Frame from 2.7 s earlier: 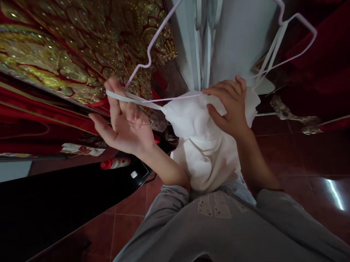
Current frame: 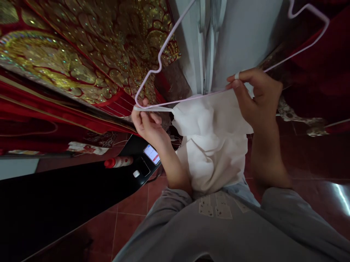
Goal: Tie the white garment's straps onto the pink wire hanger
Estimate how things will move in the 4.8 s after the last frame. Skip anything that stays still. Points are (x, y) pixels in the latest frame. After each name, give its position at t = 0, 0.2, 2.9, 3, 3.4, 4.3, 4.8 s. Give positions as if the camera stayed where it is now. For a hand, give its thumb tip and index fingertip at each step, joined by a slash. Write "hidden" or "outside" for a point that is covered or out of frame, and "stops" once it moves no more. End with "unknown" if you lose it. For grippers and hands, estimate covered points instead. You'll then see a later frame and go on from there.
left hand: (143, 110)/(142, 105) (145, 108)/(131, 101) (138, 94)/(154, 108) (135, 95)/(154, 108) (155, 102)/(168, 101) (124, 101)/(124, 89) (158, 99)/(164, 103)

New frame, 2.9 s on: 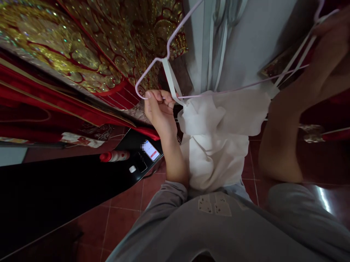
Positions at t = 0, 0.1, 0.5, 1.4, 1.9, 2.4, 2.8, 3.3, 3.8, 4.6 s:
pink wire hanger: (224, 91) (226, 92) (232, 93) (231, 89) (232, 89) (230, 90) (226, 91) (228, 90) (230, 90) (224, 95)
left hand: (145, 86)/(159, 103) (142, 87)/(159, 103) (162, 96)/(174, 97) (128, 94)/(130, 80) (166, 94)/(171, 99) (161, 91)/(166, 99) (158, 90)/(163, 99) (154, 90)/(164, 98) (163, 91)/(165, 99) (138, 94)/(127, 88)

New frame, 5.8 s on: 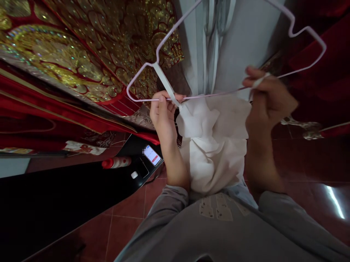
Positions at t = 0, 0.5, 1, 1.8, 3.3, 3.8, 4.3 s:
left hand: (160, 88)/(170, 98) (161, 91)/(170, 97) (166, 91)/(173, 97) (172, 103)/(180, 102) (173, 97)/(176, 104) stops
right hand: (257, 86)/(247, 82) (287, 60)/(295, 32) (288, 50)/(292, 33) (220, 105)/(213, 100) (263, 93)/(276, 80) (256, 90)/(256, 88) (260, 95)/(263, 93)

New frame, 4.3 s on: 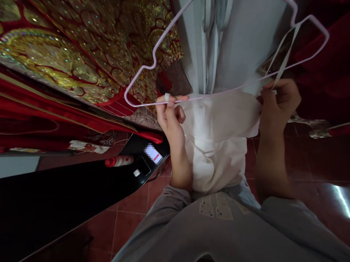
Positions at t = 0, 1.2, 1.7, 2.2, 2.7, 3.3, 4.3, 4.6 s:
pink wire hanger: (219, 93) (226, 95) (227, 93) (223, 95) (217, 96) (217, 98) (218, 95) (217, 92)
white strappy garment: (216, 138) (211, 143) (215, 137) (214, 141) (208, 142) (204, 145) (209, 143) (211, 143)
left hand: (169, 97)/(172, 104) (170, 98)/(172, 105) (174, 97)/(172, 105) (171, 97)/(173, 106) (147, 106)/(142, 99) (132, 105)/(115, 88) (140, 96)/(144, 92) (145, 95)/(151, 100)
right hand: (262, 92)/(264, 90) (277, 71)/(281, 40) outside outside (235, 91)/(230, 95) (236, 94)/(228, 89) (231, 97)/(223, 88) (288, 72)/(289, 59)

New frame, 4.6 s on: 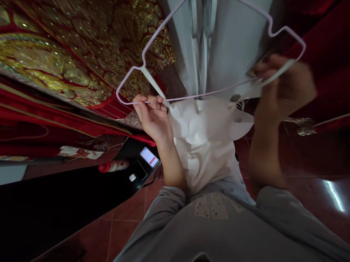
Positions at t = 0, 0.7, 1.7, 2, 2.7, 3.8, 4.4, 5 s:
pink wire hanger: (208, 94) (206, 96) (207, 94) (206, 95) (200, 96) (203, 95) (206, 95) (207, 97)
left hand: (138, 97)/(144, 102) (138, 96)/(143, 103) (162, 103)/(170, 104) (138, 102)/(155, 103) (141, 97)/(154, 91) (151, 94)/(166, 104) (152, 100)/(162, 96) (132, 93)/(117, 85)
right hand: (269, 74)/(269, 63) (277, 44)/(278, 27) (218, 97)/(212, 95) (220, 95)/(213, 95) (215, 102)/(209, 96) (305, 48)/(341, 13) (220, 98)/(218, 89) (218, 101)/(215, 89)

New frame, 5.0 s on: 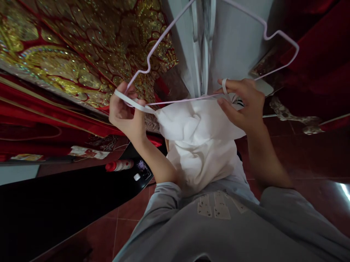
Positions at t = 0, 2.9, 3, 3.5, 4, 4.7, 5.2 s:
pink wire hanger: (208, 96) (197, 97) (199, 97) (203, 97) (203, 97) (205, 96) (201, 98)
white strappy garment: (201, 142) (199, 136) (199, 136) (194, 140) (198, 138) (206, 136) (203, 135)
left hand: (137, 94)/(124, 88) (155, 97)/(163, 102) (157, 98)/(165, 101) (128, 98)/(139, 92) (149, 100)/(146, 91) (160, 94)/(166, 102) (152, 95)/(161, 100)
right hand: (219, 100)/(215, 88) (213, 103)/(210, 93) (215, 104)/(210, 93) (217, 103)/(210, 97) (212, 107)/(204, 99) (250, 86)/(255, 84) (271, 61)/(277, 22)

